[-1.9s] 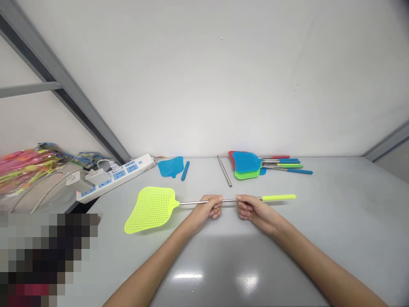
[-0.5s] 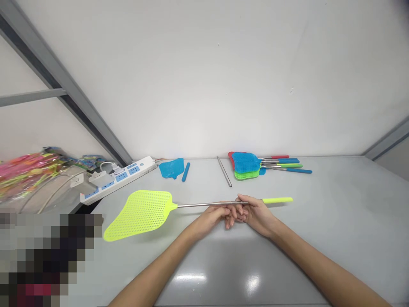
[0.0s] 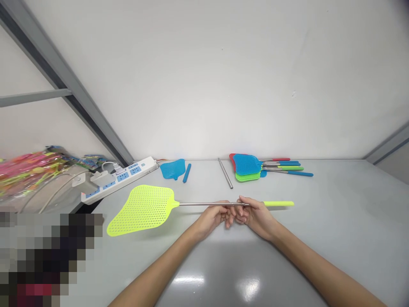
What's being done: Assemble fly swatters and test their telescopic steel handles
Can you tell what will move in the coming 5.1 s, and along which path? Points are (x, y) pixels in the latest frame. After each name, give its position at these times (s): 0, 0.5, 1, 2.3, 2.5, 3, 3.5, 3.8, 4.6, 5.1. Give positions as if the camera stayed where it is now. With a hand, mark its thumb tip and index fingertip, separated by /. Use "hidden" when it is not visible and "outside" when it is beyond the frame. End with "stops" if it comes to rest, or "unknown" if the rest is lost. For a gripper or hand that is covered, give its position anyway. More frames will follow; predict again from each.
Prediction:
neon yellow telescopic fly swatter: (197, 204) (197, 205) (197, 209) (193, 210) (193, 209) (194, 206) (193, 203) (192, 201) (190, 197) (189, 198)
left hand: (228, 211)/(235, 216) (229, 215)/(235, 215) (231, 204)/(235, 221) (227, 204)/(219, 218) (225, 203)/(218, 217) (223, 201)/(214, 214) (220, 198)/(211, 211) (218, 197)/(209, 210) (214, 194)/(204, 206) (213, 194)/(202, 205)
right hand: (241, 197)/(245, 214) (239, 199)/(241, 216) (236, 203)/(238, 221) (237, 202)/(248, 213) (237, 201)/(249, 212) (239, 199)/(250, 210) (241, 196)/(251, 207) (242, 196)/(252, 207) (246, 193)/(257, 203) (248, 192)/(260, 203)

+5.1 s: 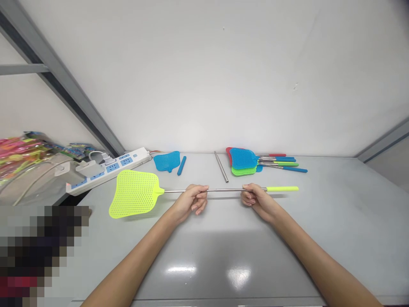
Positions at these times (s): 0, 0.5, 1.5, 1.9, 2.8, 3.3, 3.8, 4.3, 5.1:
neon yellow telescopic fly swatter: (182, 191) (181, 190) (184, 199) (179, 206) (177, 209) (175, 213) (175, 212) (175, 210) (176, 205)
left hand: (208, 187)/(196, 198) (207, 187)/(194, 198) (220, 193)/(215, 213) (224, 197)/(228, 219) (226, 199)/(230, 221) (226, 200)/(229, 220) (227, 200)/(222, 217) (225, 199)/(218, 213) (223, 196)/(216, 209)
right hand: (244, 186)/(255, 197) (248, 184)/(259, 194) (230, 197)/(232, 213) (228, 200)/(233, 218) (229, 203)/(237, 217) (230, 202)/(233, 218) (231, 201)/(241, 212) (234, 199)/(245, 206) (237, 197)/(247, 203)

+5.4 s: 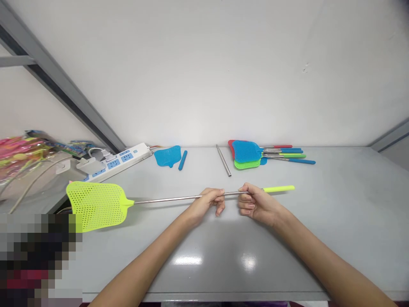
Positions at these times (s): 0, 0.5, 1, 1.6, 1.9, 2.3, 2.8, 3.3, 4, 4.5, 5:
neon yellow telescopic fly swatter: (179, 199) (180, 196) (181, 193) (183, 189) (184, 190) (185, 191) (178, 198) (174, 200) (173, 196) (174, 191) (175, 191)
left hand: (225, 190)/(217, 202) (222, 189)/(214, 201) (221, 188)/(212, 199) (218, 187)/(208, 197) (218, 188)/(208, 197) (220, 185)/(210, 200) (227, 190)/(223, 213) (229, 190)/(226, 211) (229, 190)/(218, 204) (225, 188)/(213, 201) (222, 187)/(210, 199)
right hand: (241, 191)/(252, 196) (242, 189)/(253, 195) (242, 188)/(252, 194) (243, 188)/(253, 193) (243, 188)/(254, 193) (239, 189)/(246, 202) (232, 194)/(237, 209) (234, 193)/(243, 205) (236, 193)/(246, 201) (238, 191)/(248, 198) (240, 189)/(250, 196)

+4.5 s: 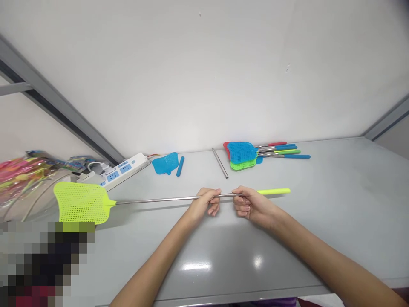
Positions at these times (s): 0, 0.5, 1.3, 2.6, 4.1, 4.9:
neon yellow telescopic fly swatter: (172, 199) (173, 198) (168, 202) (169, 198) (170, 194) (180, 188)
left hand: (221, 191)/(210, 205) (219, 190)/(207, 203) (217, 191)/(206, 204) (214, 189)/(204, 201) (208, 185)/(196, 199) (219, 192)/(223, 207)
right hand: (235, 193)/(245, 199) (236, 191)/(247, 197) (237, 191)/(248, 197) (240, 187)/(250, 193) (244, 185)/(254, 190) (244, 181)/(252, 192)

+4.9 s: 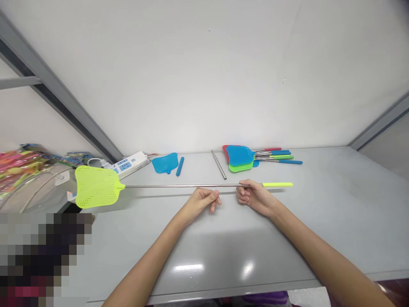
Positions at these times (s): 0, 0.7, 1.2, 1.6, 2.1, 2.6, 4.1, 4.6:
neon yellow telescopic fly swatter: (181, 186) (185, 182) (179, 186) (177, 193) (174, 196) (166, 204) (163, 194) (165, 192)
left hand: (219, 191)/(221, 205) (213, 196)/(222, 209) (223, 195)/(225, 179) (226, 198)/(226, 197) (222, 197)/(216, 205) (222, 199)/(218, 202) (221, 195)/(216, 202) (221, 195)/(214, 199)
right hand: (242, 182)/(249, 192) (242, 181)/(248, 191) (236, 185)/(239, 197) (233, 190)/(236, 203) (230, 195)/(240, 205) (229, 194)/(238, 201) (228, 192)/(238, 198) (230, 191)/(242, 198)

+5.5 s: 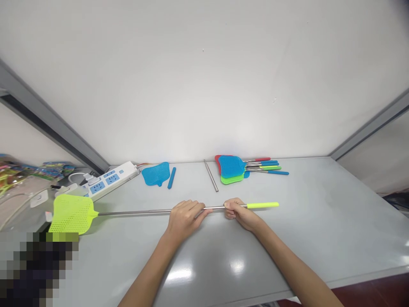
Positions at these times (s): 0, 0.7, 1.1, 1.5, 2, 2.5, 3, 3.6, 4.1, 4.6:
neon yellow telescopic fly swatter: (158, 211) (154, 212) (155, 212) (154, 212) (154, 211) (152, 210) (151, 209) (153, 210) (146, 218) (151, 208)
left hand: (207, 210)/(202, 211) (202, 209)/(196, 212) (202, 210)/(194, 214) (201, 210)/(192, 213) (202, 210)/(192, 214) (198, 209)/(187, 214) (195, 208)/(184, 214) (201, 207)/(194, 209) (225, 209)/(216, 213) (237, 198)/(231, 204)
right hand: (226, 206)/(236, 213) (230, 203)/(239, 213) (232, 204)/(242, 215) (233, 204)/(243, 214) (235, 203)/(245, 213) (235, 203)/(245, 213) (237, 202)/(247, 211) (241, 198)/(250, 208) (233, 204)/(239, 216) (238, 193)/(244, 205)

